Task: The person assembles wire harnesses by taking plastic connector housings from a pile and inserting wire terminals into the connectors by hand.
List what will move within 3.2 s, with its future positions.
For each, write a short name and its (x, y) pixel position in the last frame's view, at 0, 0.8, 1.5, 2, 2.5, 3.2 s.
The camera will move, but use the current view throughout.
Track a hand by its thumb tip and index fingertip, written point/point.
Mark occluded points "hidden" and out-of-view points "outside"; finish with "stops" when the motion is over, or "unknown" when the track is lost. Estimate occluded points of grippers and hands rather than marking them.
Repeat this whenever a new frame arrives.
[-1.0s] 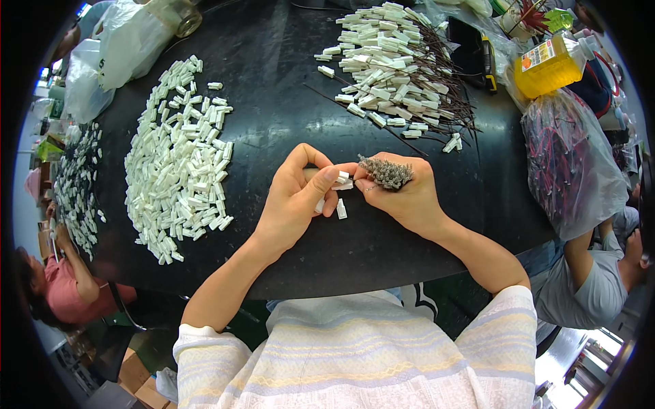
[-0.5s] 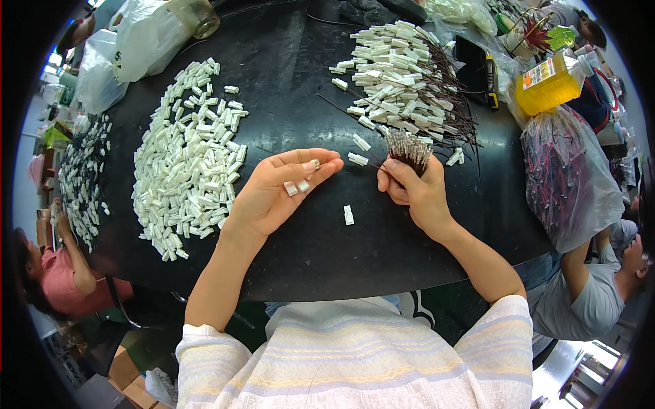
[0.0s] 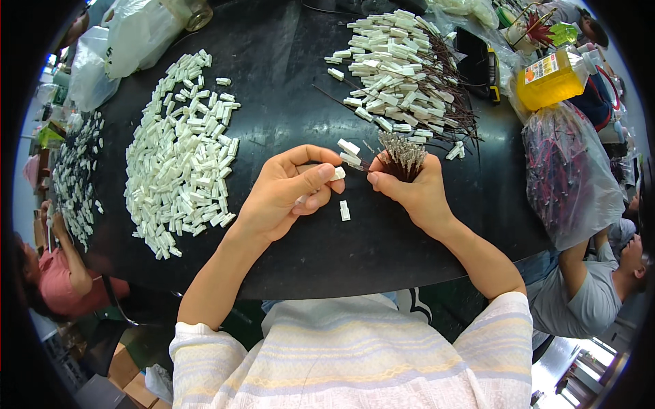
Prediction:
bundle of brown wires with metal terminals: (402, 158) (393, 161) (392, 165) (397, 157) (393, 160) (385, 166)
white plastic connector: (349, 147) (342, 155) (337, 156) (351, 138) (353, 138) (347, 142)
white plastic connector: (337, 174) (338, 175) (347, 180) (347, 165) (347, 175) hidden
white plastic connector: hidden hidden hidden (326, 179) (329, 169) (346, 179)
left hand: (326, 160)/(336, 166) (331, 168)/(336, 171) (343, 173)/(348, 178) (323, 165)/(333, 160) (324, 169)/(330, 159) (343, 177)/(345, 167)

